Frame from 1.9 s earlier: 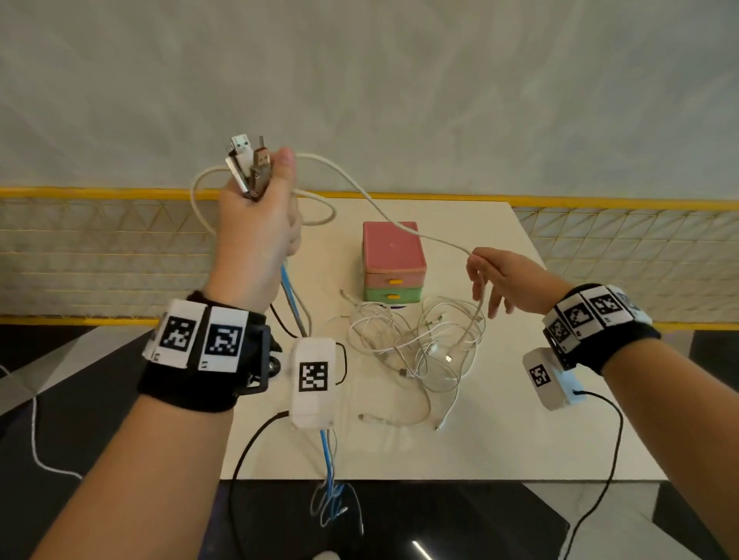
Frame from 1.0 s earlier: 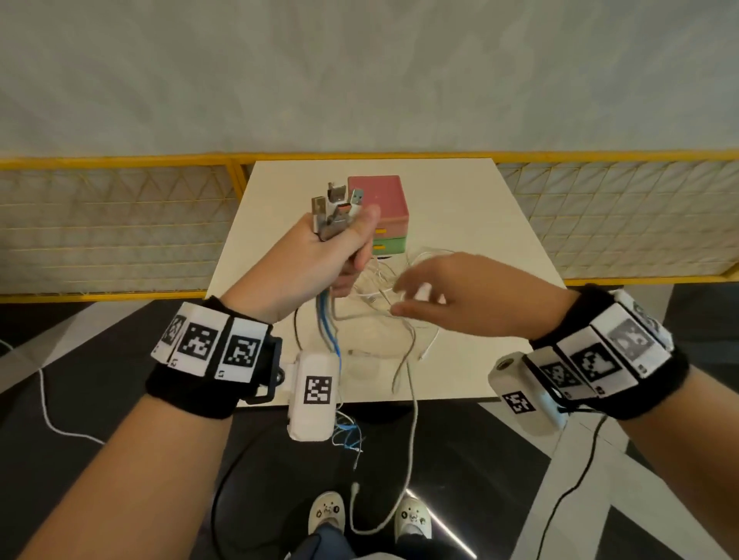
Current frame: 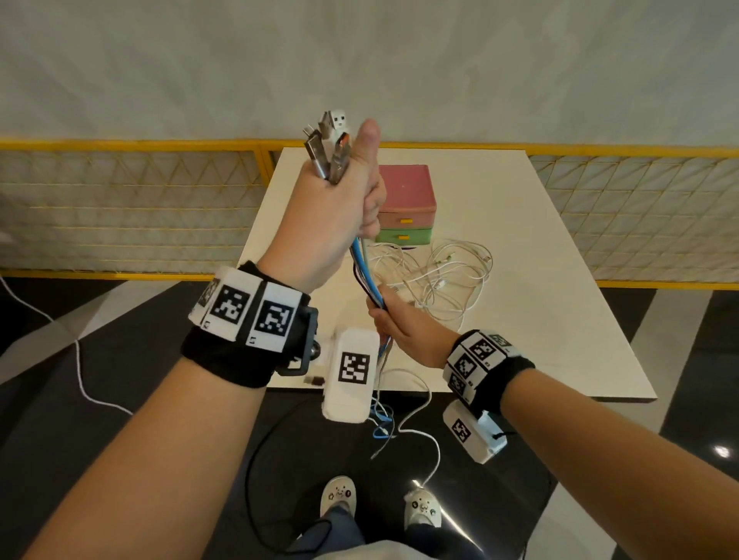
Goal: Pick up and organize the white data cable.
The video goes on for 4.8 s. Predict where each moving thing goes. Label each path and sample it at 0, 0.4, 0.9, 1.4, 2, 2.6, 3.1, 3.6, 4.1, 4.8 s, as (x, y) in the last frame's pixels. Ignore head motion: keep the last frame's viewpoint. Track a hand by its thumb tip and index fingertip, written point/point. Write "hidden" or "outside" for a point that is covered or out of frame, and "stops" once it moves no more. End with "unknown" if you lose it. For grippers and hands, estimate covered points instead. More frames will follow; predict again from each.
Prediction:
bundle of blue, black and white cables: (364, 271) (343, 279) (349, 323) (352, 313) (313, 295) (330, 314) (348, 281) (345, 229) (327, 236) (337, 239)
white data cable: (420, 338) (420, 338) (420, 338) (420, 338) (420, 338) (392, 319) (384, 238) (387, 225) (395, 172) (400, 159)
left hand: (371, 119)/(360, 191) (350, 113)/(339, 187) (395, 224)/(378, 277) (395, 220)/(394, 253) (346, 184)/(329, 225) (345, 232)/(331, 262) (374, 189)/(390, 215) (328, 121)/(350, 149) (344, 136)/(375, 153) (353, 124)/(359, 151)
right hand: (370, 310)/(372, 316) (343, 371)/(346, 368) (349, 288)/(339, 304) (349, 274)/(347, 243) (384, 405)/(359, 363) (393, 324)/(392, 329) (387, 244)/(382, 260) (400, 236)/(402, 250) (418, 185)/(418, 198) (429, 180)/(424, 195)

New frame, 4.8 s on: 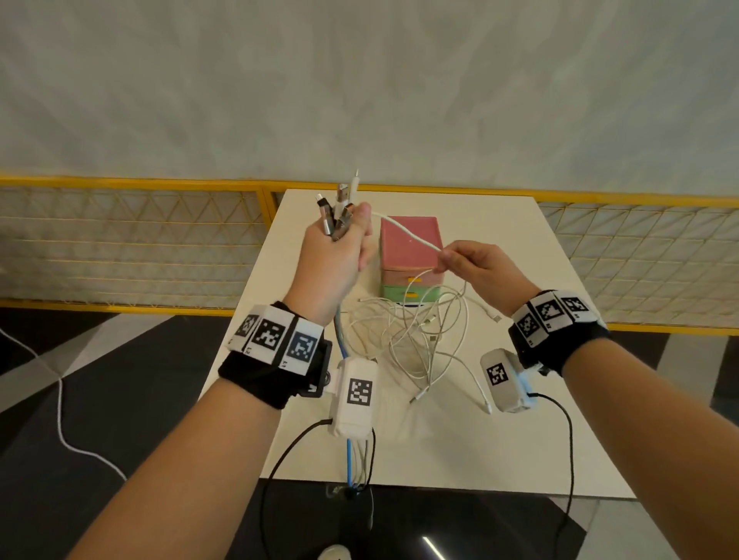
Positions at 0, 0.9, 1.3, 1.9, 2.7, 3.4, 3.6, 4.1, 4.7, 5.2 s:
bundle of blue, black and white cables: (341, 333) (335, 467) (325, 337) (329, 348) (296, 419) (399, 436) (395, 389) (404, 432) (430, 474) (416, 440)
white data cable: (413, 234) (402, 241) (407, 214) (410, 180) (481, 363) (429, 512) hidden hidden hidden hidden
left hand: (363, 204)/(368, 235) (355, 207)/(357, 195) (356, 188)/(359, 227) (357, 214)/(311, 174) (376, 338)/(367, 264) (455, 299)/(447, 369) (416, 249)/(413, 330) (465, 327)/(477, 358) (427, 296)/(454, 321) (421, 271)/(428, 339)
right hand: (444, 254)/(438, 270) (431, 249)/(435, 272) (441, 230)/(443, 250) (437, 238)/(432, 251) (475, 386)/(469, 412) (406, 382)/(386, 379) (393, 402)/(388, 415) (393, 373)/(378, 352) (397, 363)/(426, 408) (393, 356)/(380, 367)

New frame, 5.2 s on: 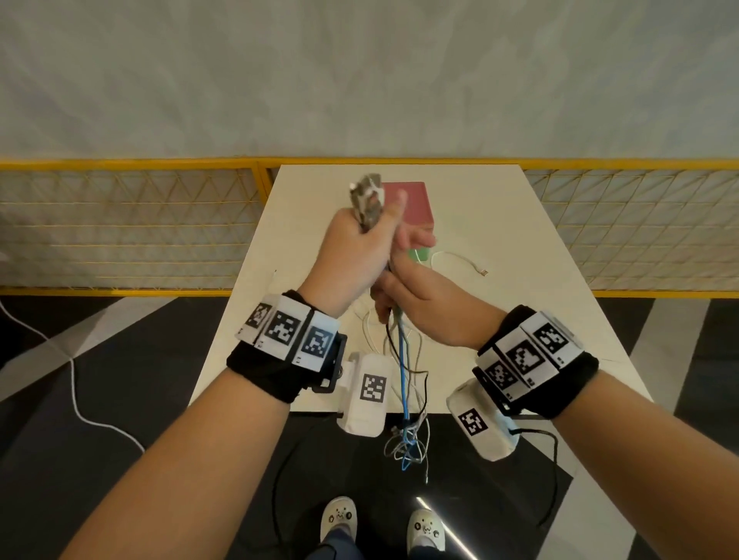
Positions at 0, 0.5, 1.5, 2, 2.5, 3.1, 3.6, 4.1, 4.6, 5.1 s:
bundle of blue, black and white cables: (400, 335) (359, 307) (350, 291) (348, 294) (378, 294) (354, 242) (318, 225) (324, 246) (322, 237) (314, 248)
white data cable: hidden hidden (417, 297) (425, 282) (414, 256) (390, 224) (385, 215) (402, 180) (387, 152) (401, 165)
left hand: (399, 194)/(407, 252) (350, 166)/(342, 223) (365, 201)/(358, 238) (368, 202)/(381, 229) (415, 206)/(423, 224) (341, 139)/(355, 165) (298, 109)/(332, 117) (361, 143)/(383, 146) (323, 103)/(333, 141) (319, 125)/(315, 150)
right hand: (379, 270)/(368, 280) (383, 349)/(386, 356) (418, 308)/(420, 306) (432, 276)/(430, 272) (416, 225)/(406, 231) (416, 268)/(418, 289) (439, 233)/(443, 252) (416, 184)/(424, 201) (433, 191)/(430, 207) (416, 164)/(419, 175)

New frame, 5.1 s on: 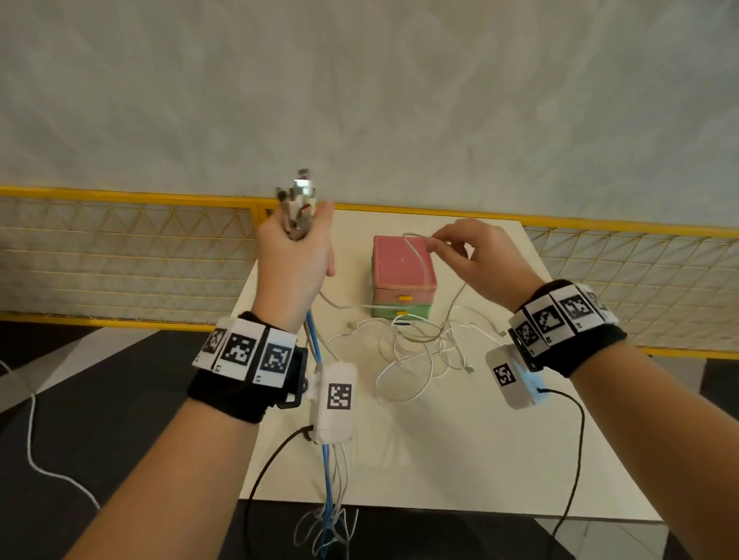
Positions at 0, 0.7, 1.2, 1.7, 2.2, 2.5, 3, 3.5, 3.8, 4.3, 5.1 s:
bundle of blue, black and white cables: (313, 335) (290, 321) (305, 354) (372, 418) (401, 400) (393, 400) (368, 410) (357, 424) (367, 414) (371, 388) (381, 363)
white data cable: (413, 245) (402, 219) (485, 431) outside hidden hidden hidden hidden hidden hidden hidden
white data cable: hidden (510, 539) (510, 539) (510, 539) (510, 539) (510, 539) (510, 539) (510, 539) (481, 416) (529, 389) (417, 323)
left hand: (327, 201)/(322, 228) (310, 175)/(317, 210) (336, 215)/(353, 247) (446, 288)/(477, 353) (447, 287)/(454, 360) (417, 253)/(424, 324) (399, 276)/(370, 339) (397, 298)/(392, 341) (406, 297)/(400, 318) (396, 285)/(377, 309) (411, 253)/(410, 289)
right hand: (429, 241)/(430, 251) (461, 272)/(451, 282) (428, 368)/(425, 356) (401, 373)/(382, 349) (396, 414)/(396, 422) (403, 430)/(407, 429) (393, 502)/(388, 460) (466, 419)/(468, 401) (465, 411)/(464, 399) (462, 364)/(480, 335) (414, 331)/(404, 339)

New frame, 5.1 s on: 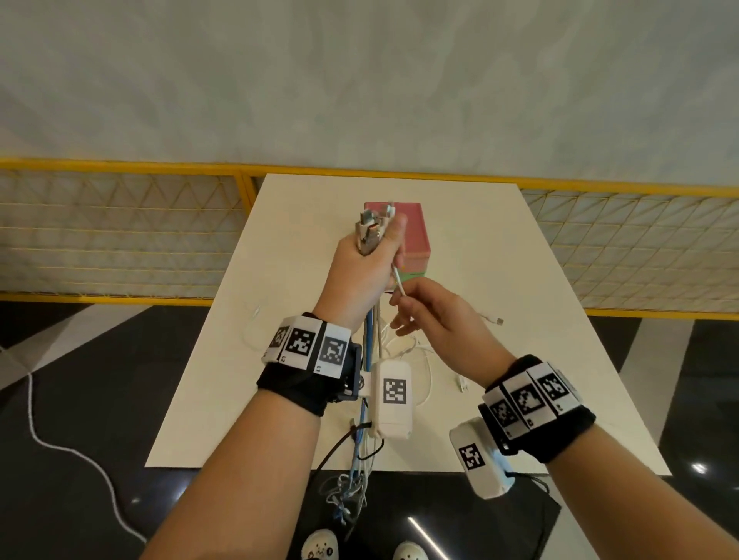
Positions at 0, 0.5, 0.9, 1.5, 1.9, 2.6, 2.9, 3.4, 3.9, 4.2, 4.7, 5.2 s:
bundle of blue, black and white cables: (371, 333) (330, 301) (337, 330) (326, 439) (323, 335) (314, 434) (314, 439) (289, 346) (317, 360) (363, 387) (416, 430) (430, 406)
white data cable: (401, 289) (372, 265) (404, 217) (371, 236) (385, 229) (408, 286) (382, 215) (356, 202) (403, 478) outside hidden hidden
left hand: (400, 216)/(400, 255) (358, 174)/(379, 171) (389, 214)/(389, 253) (333, 190)/(324, 163) (361, 191)/(352, 231) (380, 235)/(383, 214) (365, 195)/(352, 230) (306, 183)/(308, 195) (347, 203)/(358, 275) (436, 257)/(434, 321) (479, 335)/(460, 224) (446, 272)/(464, 302)
right hand: (405, 299)/(395, 308) (406, 278)/(412, 294) (393, 223)/(406, 235) (395, 243)/(400, 265) (404, 242)/(403, 260) (383, 232)/(376, 238) (399, 216)/(399, 236) (428, 210)/(414, 218) (425, 320)/(422, 326) (373, 351)/(360, 330) (393, 342)/(402, 367) (410, 344)/(405, 364)

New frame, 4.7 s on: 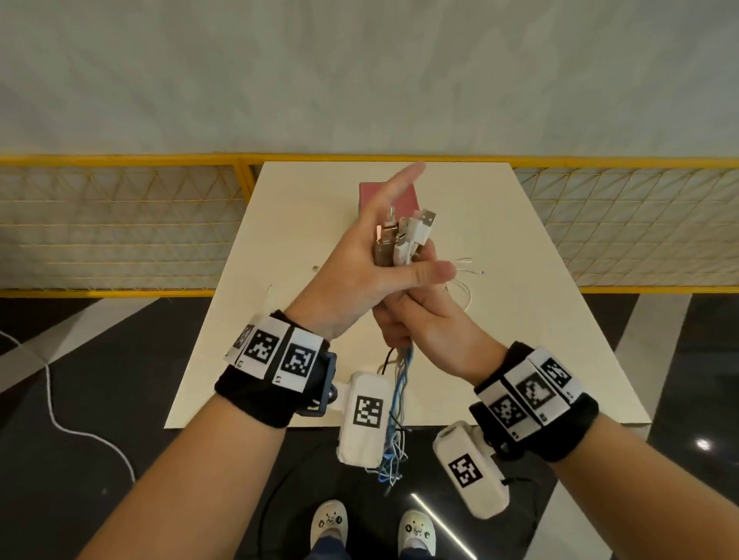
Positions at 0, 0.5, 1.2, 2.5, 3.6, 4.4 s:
bundle of blue, black and white cables: (401, 358) (414, 340) (399, 307) (296, 278) (342, 289) (344, 270)
white data cable: (464, 283) (464, 283) (464, 283) (464, 283) (398, 235) (400, 235)
left hand: (451, 271)/(435, 178) (425, 223)/(442, 250) (401, 192)/(418, 235) (299, 190)/(284, 215) (375, 214)/(376, 226) (370, 178)/(375, 182)
right hand: (380, 287)/(388, 308) (395, 289)/(391, 306) (381, 254)/(366, 249) (329, 313)/(310, 307) (382, 197)/(363, 204) (372, 216)/(365, 219)

